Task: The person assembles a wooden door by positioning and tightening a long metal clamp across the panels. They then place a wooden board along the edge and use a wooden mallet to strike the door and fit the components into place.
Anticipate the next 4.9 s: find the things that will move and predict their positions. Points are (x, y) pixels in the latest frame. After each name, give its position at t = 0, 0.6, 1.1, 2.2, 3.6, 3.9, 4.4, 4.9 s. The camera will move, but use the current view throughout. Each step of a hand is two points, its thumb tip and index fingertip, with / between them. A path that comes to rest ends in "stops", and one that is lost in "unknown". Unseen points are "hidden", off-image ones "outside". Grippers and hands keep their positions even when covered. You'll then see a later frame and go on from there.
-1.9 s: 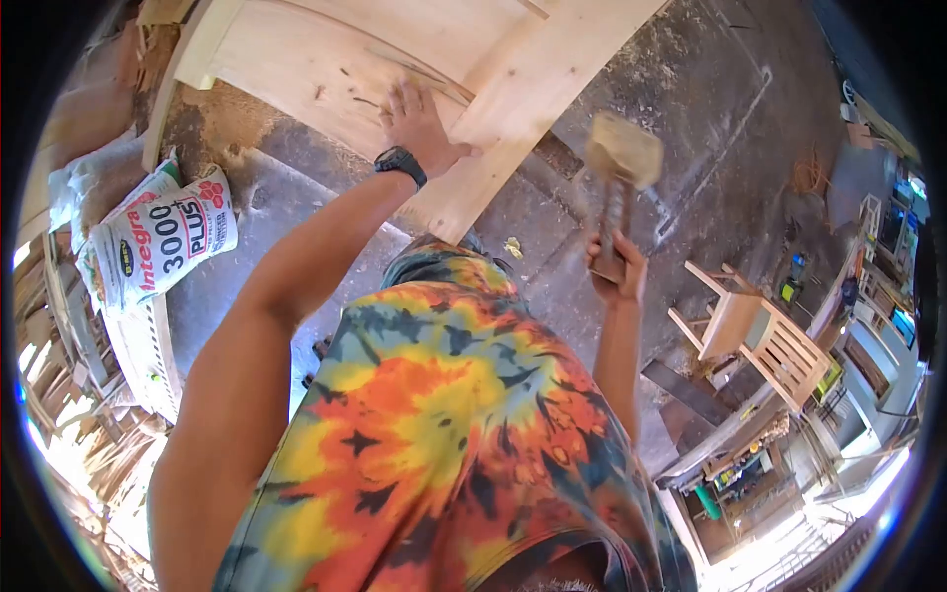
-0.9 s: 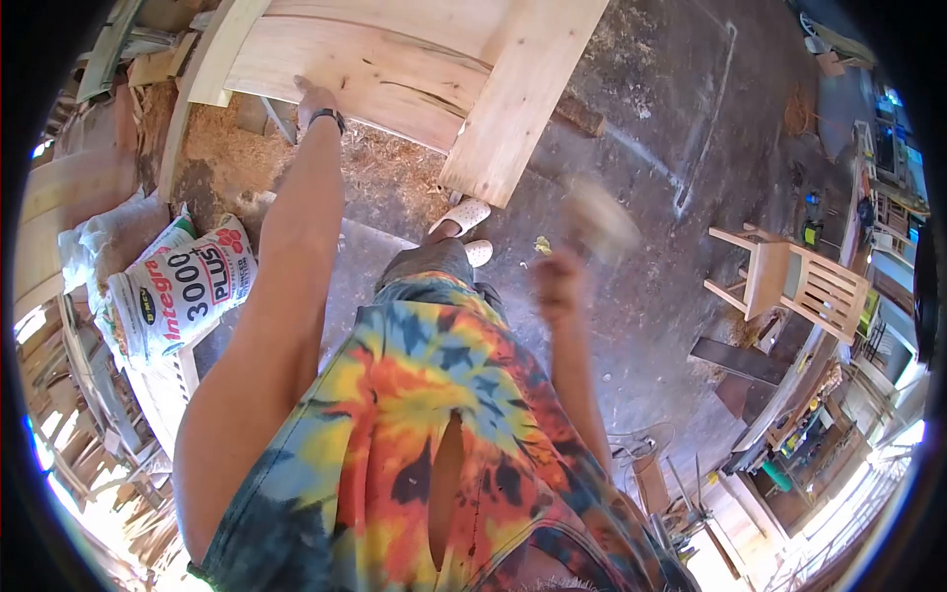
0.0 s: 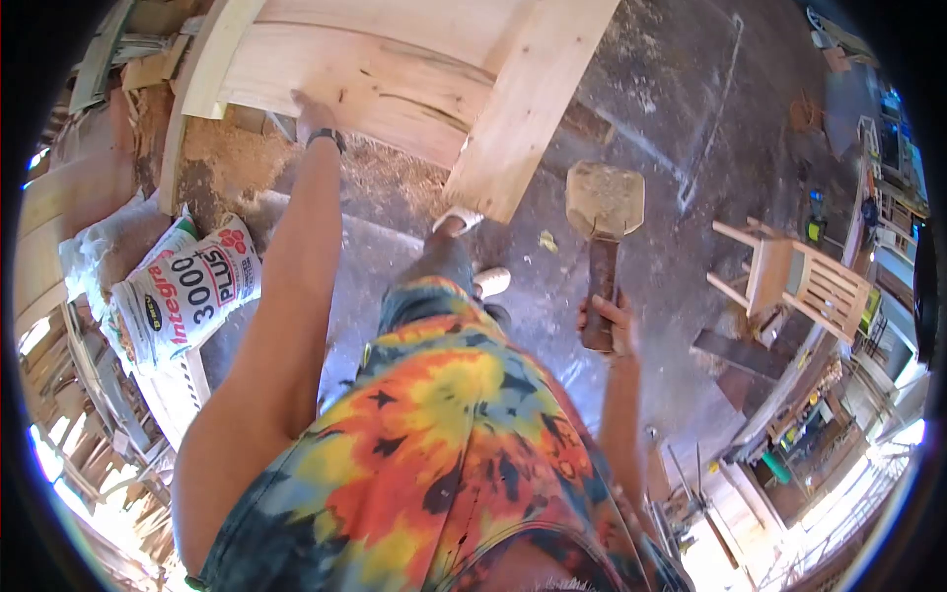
wooden mallet: (604, 229) (491, 312) (389, 349) (209, 269) (144, 172) (148, 147) (176, 158) (238, 275)
long narrow wooden board: (180, 101) (180, 101) (180, 101) (170, 28) (148, 79) (149, 77) (150, 76) (176, 43)
left hand: (326, 107)/(299, 103) (314, 92)/(324, 116) (257, 137)/(256, 136) (154, 208)/(146, 187) (137, 285)/(130, 275) (136, 284)/(129, 275) (141, 192)/(135, 177) (161, 150)/(152, 139)
right hand: (597, 300)/(597, 298) (516, 347)/(510, 343) (406, 346)/(401, 339) (202, 289)/(211, 290) (138, 166)/(138, 168) (145, 141)/(145, 144) (172, 175)/(176, 178) (224, 295)/(231, 304)

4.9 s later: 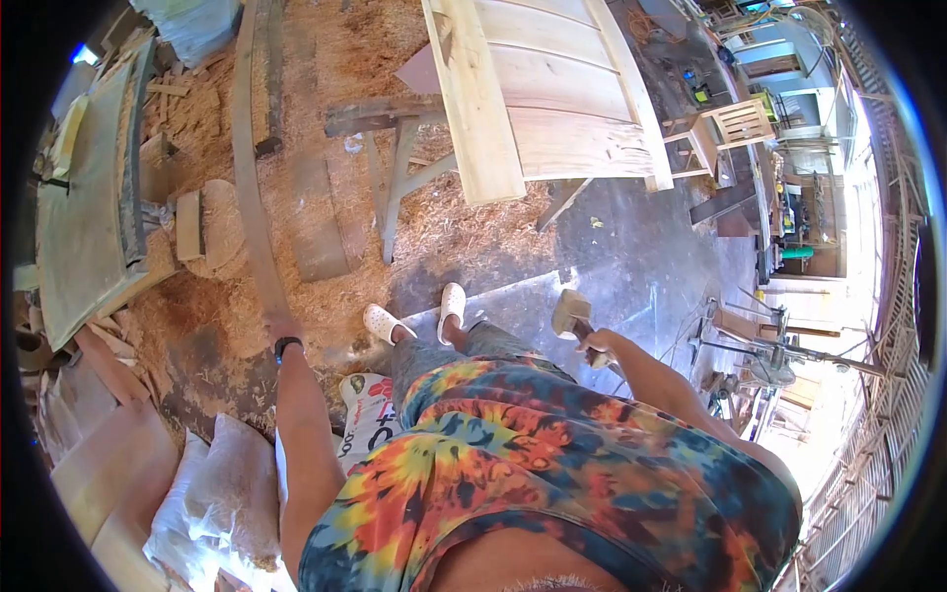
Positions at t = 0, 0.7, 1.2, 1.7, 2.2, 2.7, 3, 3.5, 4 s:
wooden mallet: (577, 321) (546, 260) (540, 257) (449, 270) (365, 227) (321, 180) (267, 80) outside hidden
long narrow wooden board: (247, 170) (365, 12) stops
left hand: (292, 320)/(261, 316) (384, 340)/(373, 347) (287, 255)/(281, 266) (237, 88)/(234, 96) outside outside outside (468, 4)/(502, 5) (471, 4)/(501, 6)
right hand: (574, 349)/(582, 350) (568, 291)/(575, 288) (531, 274)/(540, 276) (459, 283)/(466, 296) (357, 232)/(353, 248) (287, 152)/(276, 154) (271, 56)/(260, 52) outside unknown

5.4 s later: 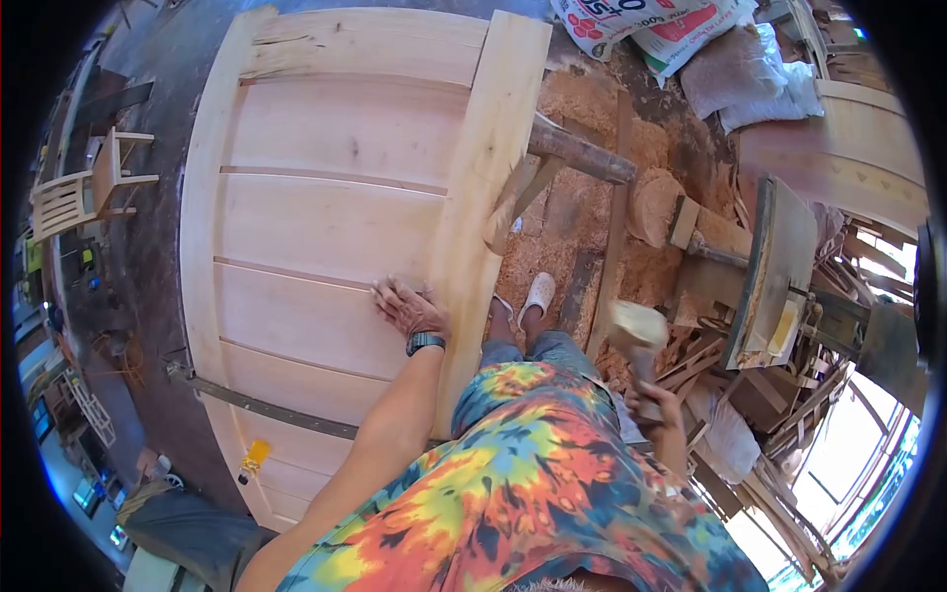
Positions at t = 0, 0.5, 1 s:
wooden mallet: (639, 346) (567, 235) (672, 270)
right hand: (645, 384)/(638, 387) (599, 285)/(601, 279) (667, 330)/(659, 325)

